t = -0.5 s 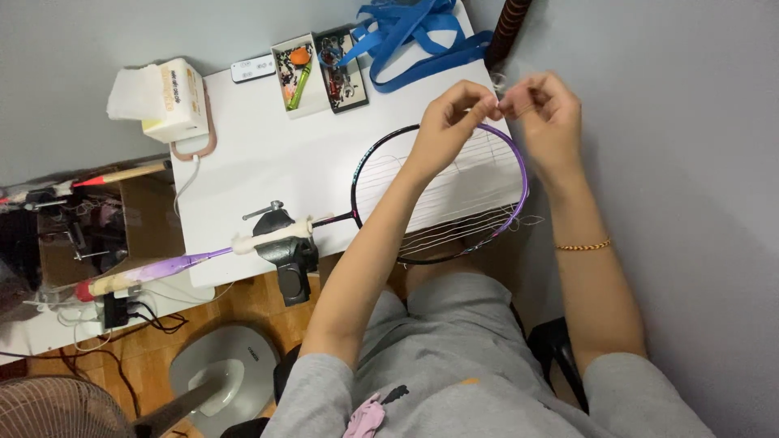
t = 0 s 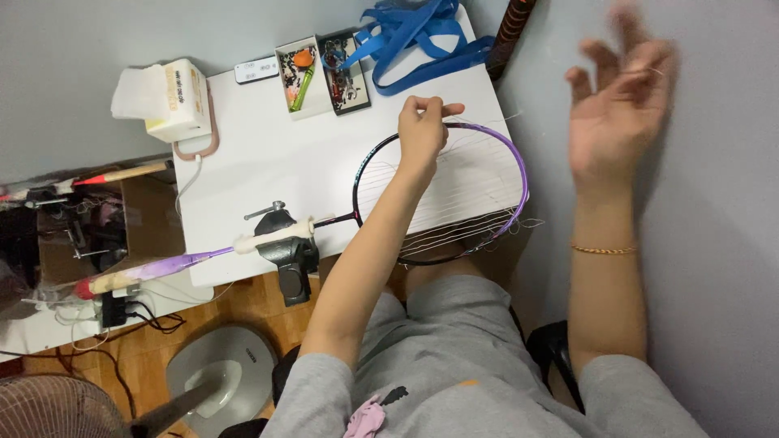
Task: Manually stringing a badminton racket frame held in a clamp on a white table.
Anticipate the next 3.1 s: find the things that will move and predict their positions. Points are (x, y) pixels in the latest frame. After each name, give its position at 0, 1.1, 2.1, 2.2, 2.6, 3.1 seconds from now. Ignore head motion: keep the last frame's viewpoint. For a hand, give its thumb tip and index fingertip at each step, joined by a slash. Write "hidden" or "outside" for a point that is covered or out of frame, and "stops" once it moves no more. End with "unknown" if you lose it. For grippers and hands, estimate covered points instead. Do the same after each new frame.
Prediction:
thin white racket string: (517, 116) (489, 327) (507, 341) (517, 272) (516, 293) (531, 240)
left hand: (440, 99)/(436, 104) (494, 280)/(499, 289) (493, 243)/(526, 258) (498, 253)/(513, 270) (511, 351)/(508, 344) (455, 268)/(478, 260)
right hand: (631, 67)/(619, 80) (512, 380)/(500, 388) (558, 413)/(539, 424) (550, 324)/(531, 318) (510, 246)/(496, 251) (578, 270)/(560, 270)

